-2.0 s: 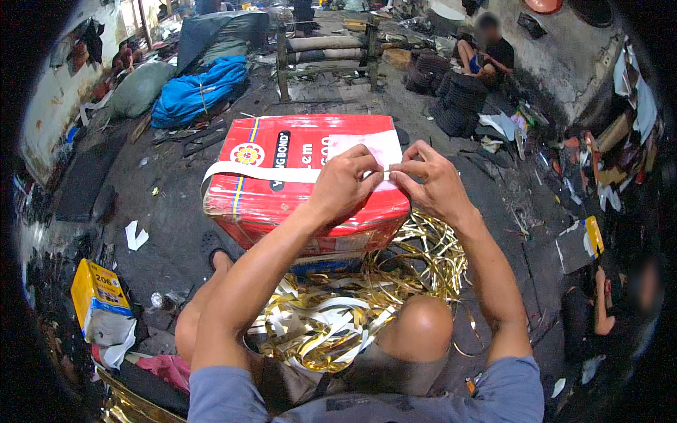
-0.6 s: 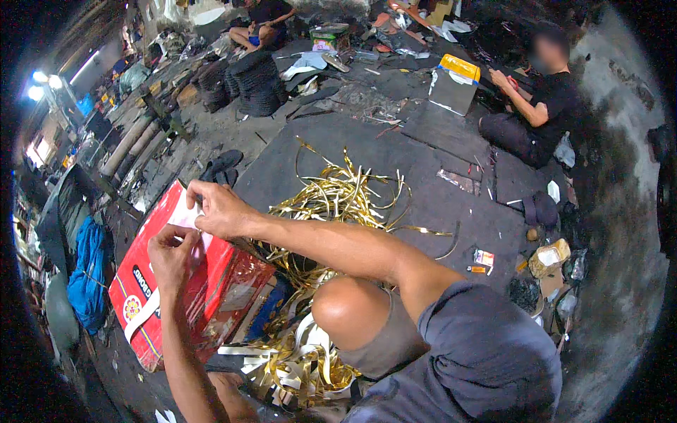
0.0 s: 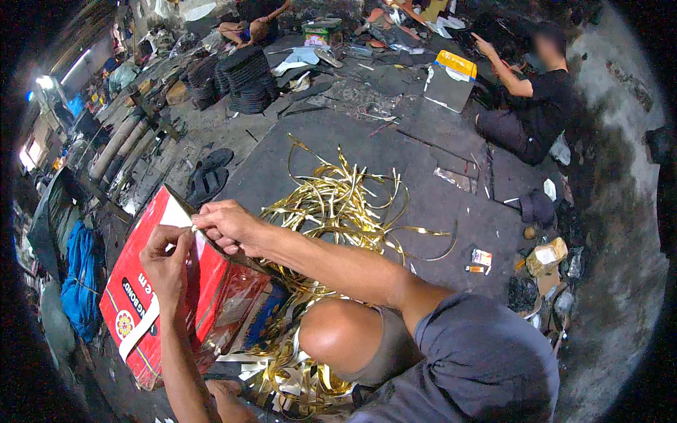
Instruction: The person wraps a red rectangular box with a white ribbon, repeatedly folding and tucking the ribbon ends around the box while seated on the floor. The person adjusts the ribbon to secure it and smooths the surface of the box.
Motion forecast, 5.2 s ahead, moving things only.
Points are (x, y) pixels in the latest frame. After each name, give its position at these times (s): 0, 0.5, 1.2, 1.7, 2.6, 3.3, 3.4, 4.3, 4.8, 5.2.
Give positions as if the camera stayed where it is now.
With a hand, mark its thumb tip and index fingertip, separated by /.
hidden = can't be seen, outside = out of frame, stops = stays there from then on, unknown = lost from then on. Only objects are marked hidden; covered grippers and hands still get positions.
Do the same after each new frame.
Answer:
white and gold ribbon strip: (145, 325) (155, 309) (218, 212) (257, 235) (324, 230) hidden hidden hidden hidden hidden
white and gold ribbon strip: hidden hidden hidden hidden hidden (319, 331) (309, 339) (141, 321) (144, 310) (147, 310)
left hand: (189, 234)/(189, 237) (201, 221)/(200, 221) (200, 224)/(200, 223) (201, 223)/(201, 226) (243, 253)/(234, 231) (311, 327)/(310, 321) (304, 329)/(303, 323) (124, 360)/(115, 353) (195, 234)/(187, 227) (198, 237)/(194, 237)
right hand: (193, 219)/(202, 224) (181, 195)/(205, 194) (259, 234)/(263, 237) (299, 254)/(305, 254) (334, 237)/(335, 236) (349, 197)/(348, 197) (325, 223)/(320, 221) (196, 231)/(199, 224) (200, 228)/(195, 212) (205, 228)/(198, 218)

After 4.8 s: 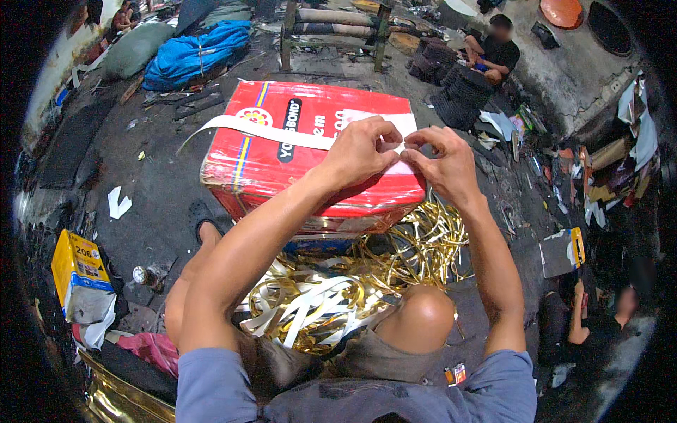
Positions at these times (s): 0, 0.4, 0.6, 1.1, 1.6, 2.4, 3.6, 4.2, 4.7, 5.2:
white and gold ribbon strip: (277, 134) (283, 138) (283, 137) (281, 136) (281, 136) (298, 144) (399, 179) (391, 201) (386, 202) (395, 202)
left hand: (400, 154)/(395, 142) (399, 158)/(393, 153) (398, 158)/(393, 152) (395, 152)/(392, 149) (396, 148)/(394, 146) (415, 149)/(411, 149) (408, 149)/(406, 152) (404, 151)/(405, 151) (405, 161)/(415, 155) (399, 158)/(410, 153)
right hand: (407, 155)/(413, 143) (411, 160)/(412, 149) (410, 163)/(411, 152) (411, 153)/(410, 149) (409, 148)/(416, 145) (440, 131)/(422, 149) (371, 214)/(370, 218) (373, 233)/(377, 231) (381, 240)/(383, 243) (390, 238)/(395, 240)

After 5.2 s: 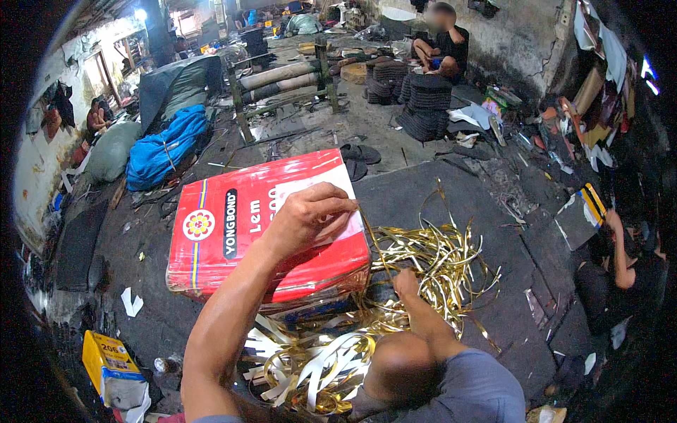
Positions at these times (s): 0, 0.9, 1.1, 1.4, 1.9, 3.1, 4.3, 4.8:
white and gold ribbon strip: (378, 247) (408, 272) (469, 266) (496, 288) hidden hidden hidden hidden
white and gold ribbon strip: hidden hidden hidden hidden (344, 356) (222, 236) (230, 236) (237, 240)
left hand: (343, 216)/(352, 208) (372, 236)/(373, 203) (395, 309)/(395, 298) (352, 343)/(346, 333) (373, 346)/(373, 341) (335, 213)/(332, 204) (333, 211)/(330, 212) (347, 210)/(345, 212)
right hand: (394, 277)/(400, 278) (409, 270)/(411, 273) (473, 238)/(473, 242) (509, 260)/(509, 263) (428, 296)/(419, 282) (346, 213)/(349, 202) (348, 209)/(351, 202) (355, 196)/(366, 207)

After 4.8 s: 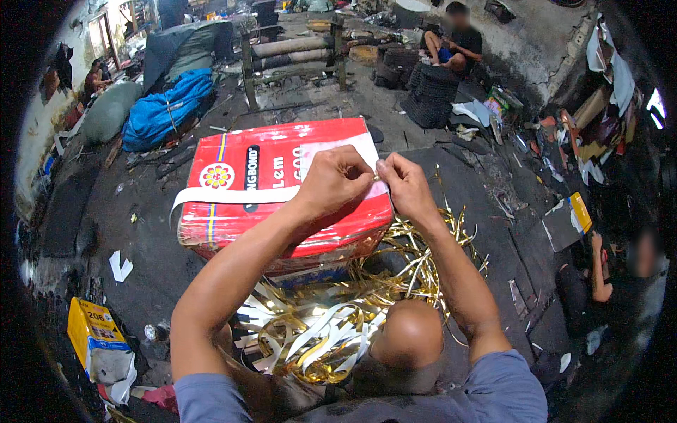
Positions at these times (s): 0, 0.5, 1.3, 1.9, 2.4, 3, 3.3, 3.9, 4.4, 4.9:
white and gold ribbon strip: (254, 196) (261, 193) (367, 177) (381, 211) (378, 223) (385, 229) (404, 256) (472, 262) hidden hidden
left hand: (369, 175)/(366, 177) (376, 171)/(373, 174) (368, 173)/(366, 177) (374, 172)/(374, 172) (370, 174)/(373, 172) (366, 183)/(378, 171) (381, 190)/(387, 162) (332, 326)/(319, 315) (343, 324)/(332, 309) (345, 302)/(330, 268)
right hand: (376, 163)/(382, 176) (403, 151)/(389, 172) (362, 219)/(360, 224) (370, 253)/(372, 255) (379, 255)/(383, 255) (398, 254)/(402, 254) (406, 257)/(412, 254) (484, 250)/(483, 254) (452, 249)/(451, 246) (362, 305)/(372, 292)

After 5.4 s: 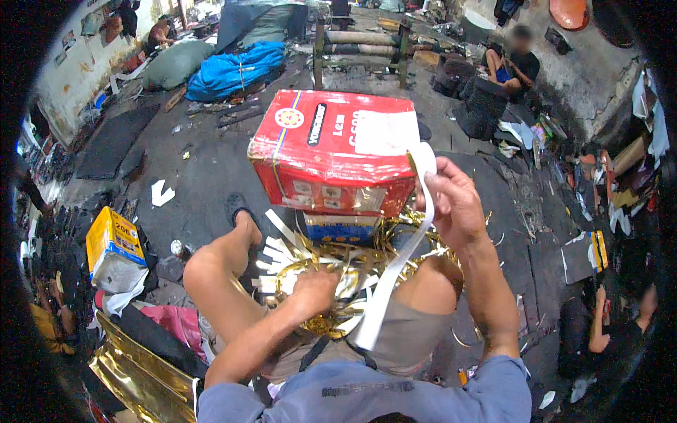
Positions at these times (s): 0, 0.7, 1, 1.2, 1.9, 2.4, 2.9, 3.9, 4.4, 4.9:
white and gold ribbon strip: (421, 231) (320, 122) (291, 133) (300, 133) (302, 133) (305, 132) (316, 139) (316, 142) (409, 159) (401, 197)
left hand: (334, 289)/(336, 275) (264, 106)/(255, 112) (356, 123)/(360, 98) (399, 146)/(394, 130) (395, 148)/(394, 145) (392, 143)/(389, 142) (409, 142)/(405, 144) (410, 143)/(408, 142) (408, 141)/(407, 141) (408, 143)/(412, 140)
right hand: (421, 177)/(416, 173) (399, 136)/(402, 141) (391, 142)/(401, 129) (398, 145)/(406, 133) (407, 152)/(408, 146) (405, 144)/(406, 143) (417, 139)/(418, 154) (417, 131)/(415, 144) (395, 206)/(393, 211) (395, 241)/(399, 242)

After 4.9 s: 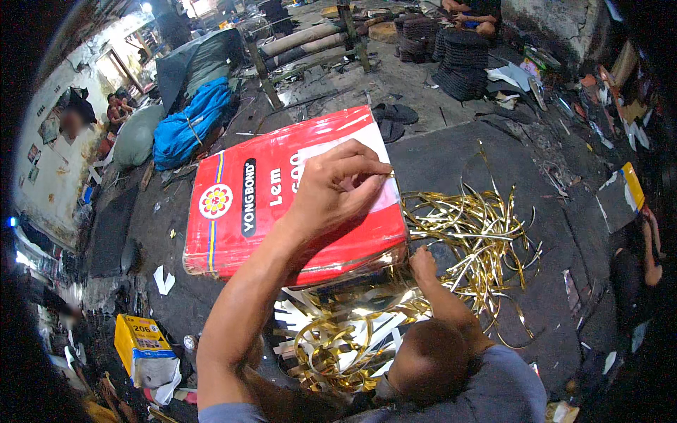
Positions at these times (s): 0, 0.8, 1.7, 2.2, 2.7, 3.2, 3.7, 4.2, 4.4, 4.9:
white and gold ribbon strip: (405, 217) (470, 257) hidden hidden hidden hidden hidden hidden hidden hidden
white and gold ribbon strip: hidden hidden (363, 320) (257, 361) (259, 200) (245, 212) (247, 205) (250, 203) (257, 204) (262, 203)
left hand: (380, 175)/(386, 169) (428, 244)/(434, 220) (377, 329)/(363, 311) (295, 335)/(286, 307) (229, 189)/(224, 155) (368, 183)/(367, 175) (368, 180)/(366, 178) (363, 171)/(362, 169) (378, 171)/(376, 167) (389, 165)/(387, 166)
right hand: (416, 253)/(421, 252) (473, 245)/(471, 250) (457, 313)/(456, 289) (393, 294)/(382, 275) (375, 174)/(378, 164) (383, 183)/(387, 170) (389, 178)/(389, 167) (387, 160)/(395, 161) (393, 150)/(405, 164) (425, 143)/(412, 172)

